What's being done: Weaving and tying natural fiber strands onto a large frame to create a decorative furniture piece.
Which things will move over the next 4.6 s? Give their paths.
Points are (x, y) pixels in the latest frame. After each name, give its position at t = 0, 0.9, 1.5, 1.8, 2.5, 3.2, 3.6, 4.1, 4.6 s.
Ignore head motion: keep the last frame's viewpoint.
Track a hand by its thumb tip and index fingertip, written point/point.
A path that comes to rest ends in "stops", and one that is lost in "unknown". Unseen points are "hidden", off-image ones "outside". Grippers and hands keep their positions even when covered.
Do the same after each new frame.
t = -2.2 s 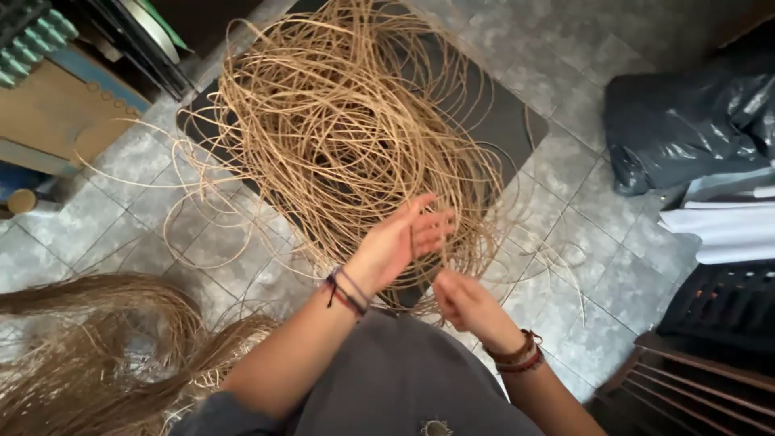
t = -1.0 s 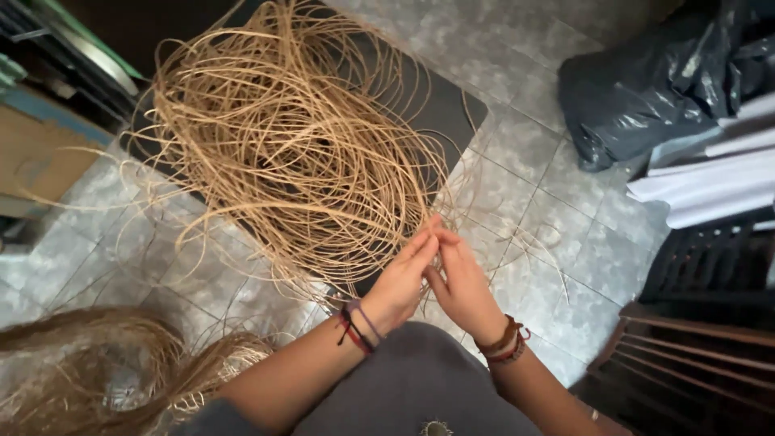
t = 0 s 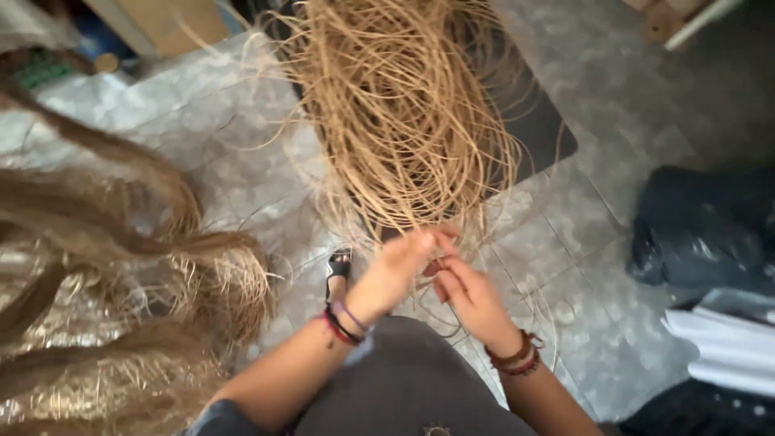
tan fiber strand: (436, 251) (353, 327) (324, 396) (266, 408) (203, 404) outside outside outside outside
left hand: (414, 223)/(437, 237) (335, 313)/(343, 320) (251, 381)/(283, 374) (202, 401)/(222, 409) (126, 422)/(164, 415) outside outside outside outside
right hand: (441, 269)/(433, 280) (365, 354)/(351, 363) (354, 407)/(342, 419) (315, 402)/(313, 414) (241, 384)/(247, 400) outside (79, 427)/(105, 421) outside outside

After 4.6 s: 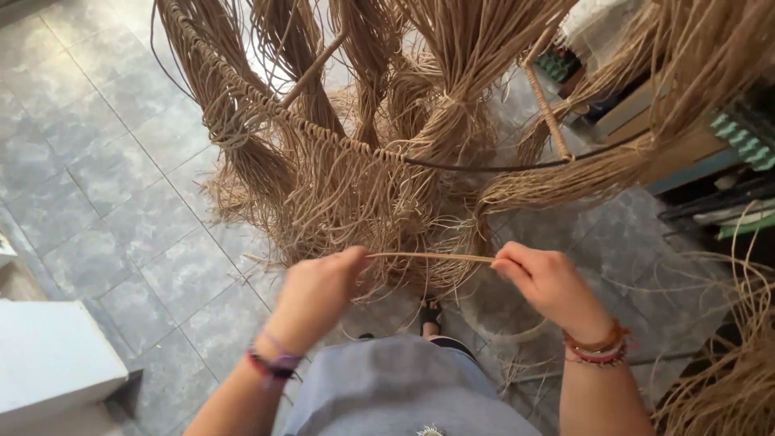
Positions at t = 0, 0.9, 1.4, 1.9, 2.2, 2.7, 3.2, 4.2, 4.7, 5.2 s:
tan fiber strand: (429, 256) (478, 223) (447, 211) (449, 153) (422, 170) (461, 201) (483, 186) (472, 191) (462, 184) (466, 198)
left hand: (365, 269)/(360, 266) (459, 234)/(448, 239) (391, 216)/(398, 213) (455, 227)/(463, 206) (456, 197)/(447, 171) (489, 263)/(471, 271) (494, 179)/(475, 154) (399, 169)/(415, 159) (338, 169)/(348, 158) (393, 191)/(409, 162)
right hand: (497, 264)/(506, 277) (503, 221)/(503, 226) (501, 211)/(513, 228) (493, 148)/(487, 139) (472, 169)/(467, 167) (482, 245)/(468, 223) (498, 207)/(491, 198) (485, 214)/(480, 230) (485, 218)/(476, 233) (472, 229)/(455, 241)

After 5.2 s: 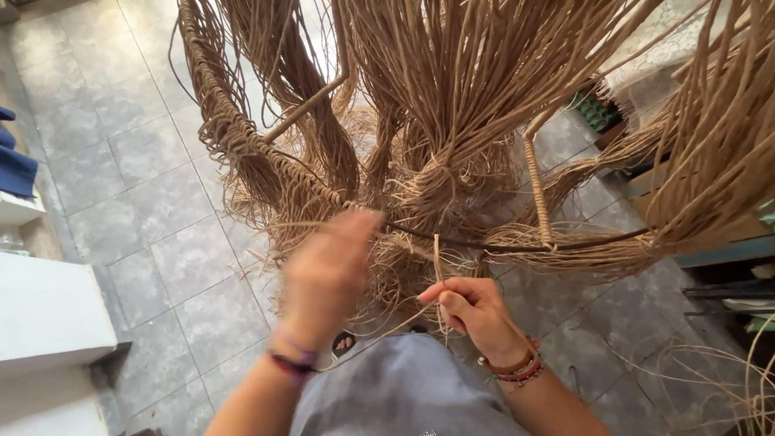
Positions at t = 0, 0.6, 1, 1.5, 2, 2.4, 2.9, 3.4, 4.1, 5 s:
tan fiber strand: (436, 260) (433, 251) (404, 243) (410, 242) (405, 244) (401, 250) (379, 257) (375, 296) hidden hidden
left hand: (358, 241)/(377, 216) (395, 283)/(416, 258) (352, 202)/(368, 238) (341, 137)/(352, 185) (329, 166)/(349, 211) (364, 268)/(360, 305) (380, 292)/(361, 311) (382, 290)/(386, 282) outside outside
right hand: (440, 292)/(422, 299) (433, 278)/(415, 286) (424, 273)/(424, 275) (428, 289)/(413, 295) (422, 296)/(407, 297) (394, 307)/(405, 310) (419, 242)/(428, 238) (429, 273)/(432, 235) outside outside

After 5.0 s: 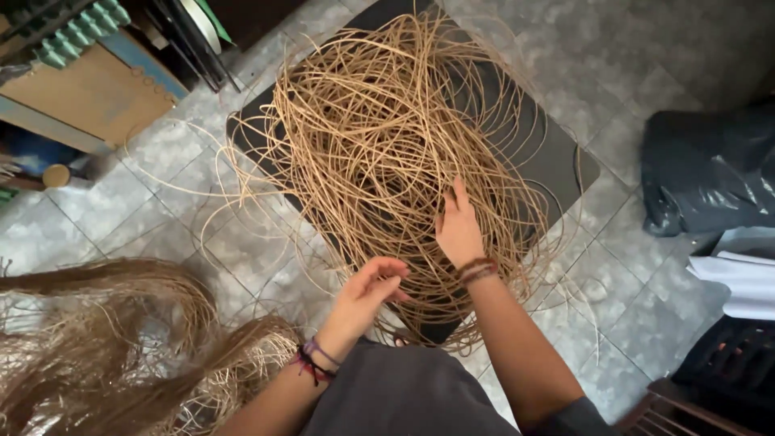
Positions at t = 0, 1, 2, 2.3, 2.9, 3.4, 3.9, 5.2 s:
tan fiber strand: (446, 188) (476, 342) (444, 394) (458, 408) (470, 391) (451, 393) (428, 406) outside
left hand: (396, 278)/(403, 266) (439, 330)/(463, 322) (467, 399)/(458, 410) outside (477, 425)/(470, 413) (410, 416)/(406, 406) outside outside
right hand: (439, 209)/(454, 176) (491, 357)/(486, 350) (458, 398)/(438, 396) (505, 360)/(503, 363) (479, 390)/(460, 375) (506, 364)/(483, 350) (505, 356)/(485, 350) outside

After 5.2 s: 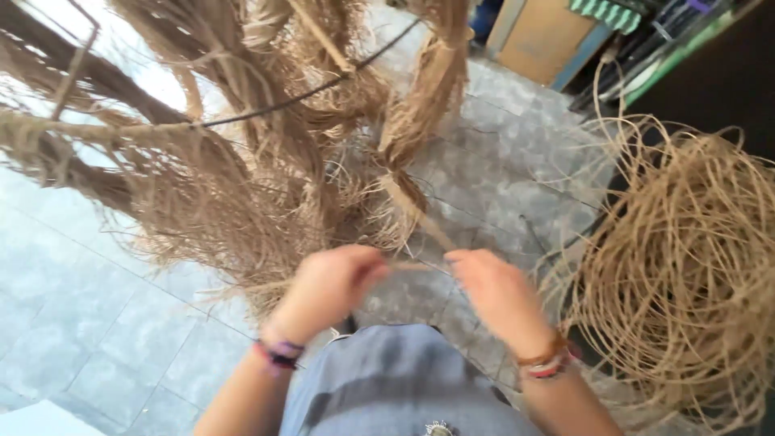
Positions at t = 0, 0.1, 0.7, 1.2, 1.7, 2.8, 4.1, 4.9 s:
tan fiber strand: (418, 265) (393, 250) (323, 235) (302, 198) (332, 181) (305, 222) (282, 204) (241, 94)
left hand: (384, 270)/(377, 274) (397, 280)/(389, 284) (275, 228)/(270, 231) (265, 191)/(258, 185) (270, 158)/(230, 128) (274, 249)/(230, 199) (256, 217)/(266, 211) (278, 181)/(278, 169)
right hand: (459, 265)/(446, 253) (413, 269)/(403, 259) (371, 234)/(363, 229) (348, 211)/(329, 214) (375, 186)/(369, 207) (335, 201)/(351, 207) (296, 194)/(308, 203) (290, 91)/(273, 77)

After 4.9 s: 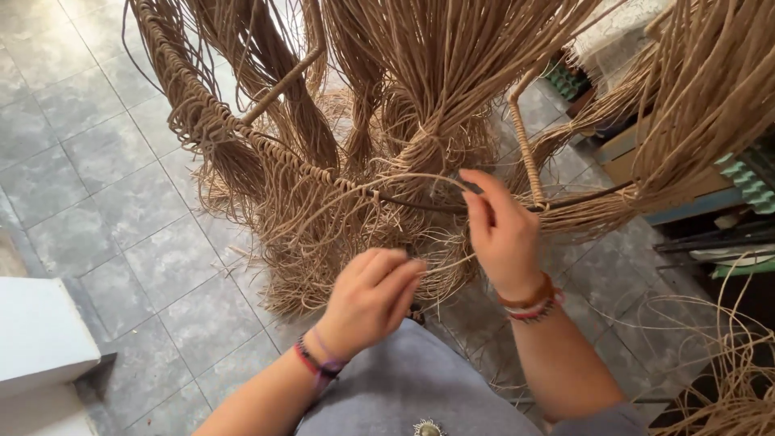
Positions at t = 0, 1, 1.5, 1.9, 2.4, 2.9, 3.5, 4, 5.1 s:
tan fiber strand: (424, 178) (478, 229) (440, 245) (449, 240) (439, 232) (439, 231) (430, 237) (426, 240) (416, 233)
left hand: (417, 278)/(423, 266) (478, 214)/(464, 202) (423, 267)/(420, 265) (439, 234)/(449, 218) (422, 234)/(446, 208) (393, 228)/(406, 214) (363, 229)/(368, 210) (402, 272)/(406, 237) (340, 132)/(365, 180)
right hand: (471, 196)/(463, 176) (481, 239)/(498, 222) (445, 252)/(435, 259) (447, 249)/(442, 261) (439, 262)/(436, 264) (443, 259)/(432, 263) (432, 267)/(416, 271) (427, 262)/(408, 263) (430, 269)/(421, 254)

